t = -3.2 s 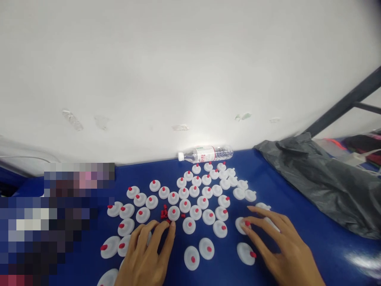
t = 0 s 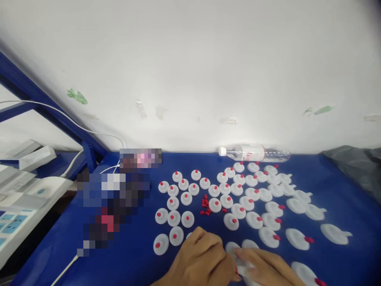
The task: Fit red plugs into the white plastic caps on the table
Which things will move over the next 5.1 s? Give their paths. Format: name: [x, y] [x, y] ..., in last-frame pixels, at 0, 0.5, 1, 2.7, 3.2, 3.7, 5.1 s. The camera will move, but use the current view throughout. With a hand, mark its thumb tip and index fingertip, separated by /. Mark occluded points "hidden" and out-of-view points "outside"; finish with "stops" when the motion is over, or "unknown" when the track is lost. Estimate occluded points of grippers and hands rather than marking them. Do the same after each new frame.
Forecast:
white plastic cap: hidden hidden [327, 243] [313, 238] stops
white plastic cap: [335, 234] [335, 234] [335, 234] hidden hidden [318, 255] [323, 216]
small red plug: [236, 271] [296, 256] [344, 245] [328, 240] stops
small red plug: hidden hidden hidden [248, 271] [277, 256] [300, 244] hidden
left hand: [238, 261]/[229, 266] [222, 248]/[228, 241] [205, 233]/[217, 220] [237, 261]/[240, 260] unknown

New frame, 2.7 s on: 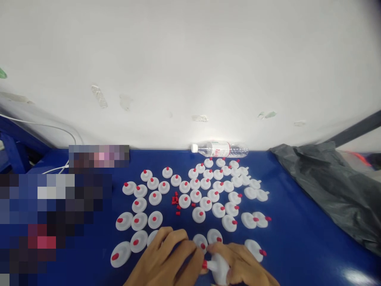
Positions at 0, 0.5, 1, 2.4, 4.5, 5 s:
white plastic cap: hidden hidden [261, 233] [265, 200] stops
small red plug: [205, 265] [230, 243] [249, 227] hidden [271, 198] [271, 198]

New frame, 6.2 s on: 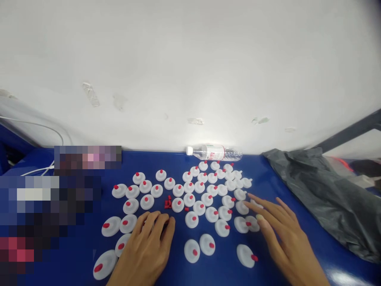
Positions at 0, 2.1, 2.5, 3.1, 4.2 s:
white plastic cap: [240, 195] hidden [241, 210] [237, 186] [236, 199]
small red plug: hidden [185, 261] [242, 208] [242, 185] [244, 196]
left hand: [159, 231]/[172, 219] [182, 258]/[183, 266] [170, 231]/[173, 210] [164, 227]/[170, 213] [172, 253]/[187, 243]

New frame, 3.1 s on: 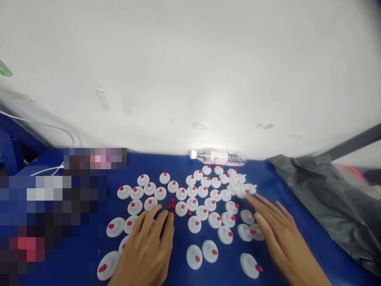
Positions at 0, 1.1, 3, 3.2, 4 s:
white plastic cap: [242, 192] [239, 205] stops
white plastic cap: [251, 189] [253, 188] [219, 235] [246, 184] [253, 188]
small red plug: [247, 191] [247, 202] stops
small red plug: hidden hidden [208, 231] [251, 177] [257, 184]
left hand: [167, 230]/[173, 217] [176, 257]/[191, 247] [178, 245]/[184, 233] [167, 230]/[182, 216] [164, 230]/[178, 217]
right hand: [258, 222]/[247, 199] [262, 196]/[252, 184] [229, 244]/[211, 231] [257, 200]/[245, 182] [256, 187]/[255, 184]

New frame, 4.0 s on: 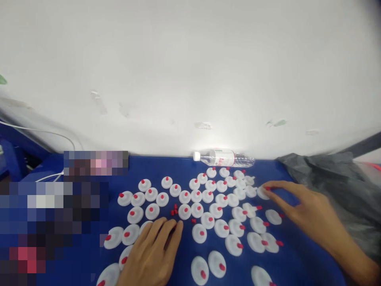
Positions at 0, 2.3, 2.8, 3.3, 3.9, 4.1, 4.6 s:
white plastic cap: [264, 192] [261, 206] stops
white plastic cap: [249, 180] [249, 180] [249, 180] [249, 180] [249, 180] [249, 180] [263, 193]
small red plug: [268, 188] [269, 204] stops
left hand: [167, 240]/[181, 226] [189, 271]/[196, 263] [184, 251]/[187, 263] [178, 243]/[185, 228] [164, 233]/[178, 218] [163, 233]/[177, 216] [167, 232]/[178, 225]

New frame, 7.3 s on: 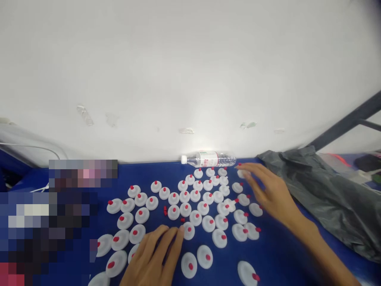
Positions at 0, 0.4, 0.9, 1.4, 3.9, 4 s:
white plastic cap: [242, 173] [234, 175] stops
white plastic cap: [224, 180] [224, 180] [229, 179] [231, 201] [219, 230] [231, 193]
small red plug: hidden hidden hidden hidden [210, 230] [231, 196]
right hand: [245, 180]/[236, 172] [242, 179]/[232, 174] [237, 188]/[227, 176] [236, 200]/[227, 195] [224, 234]/[214, 230] [235, 203]/[227, 191]

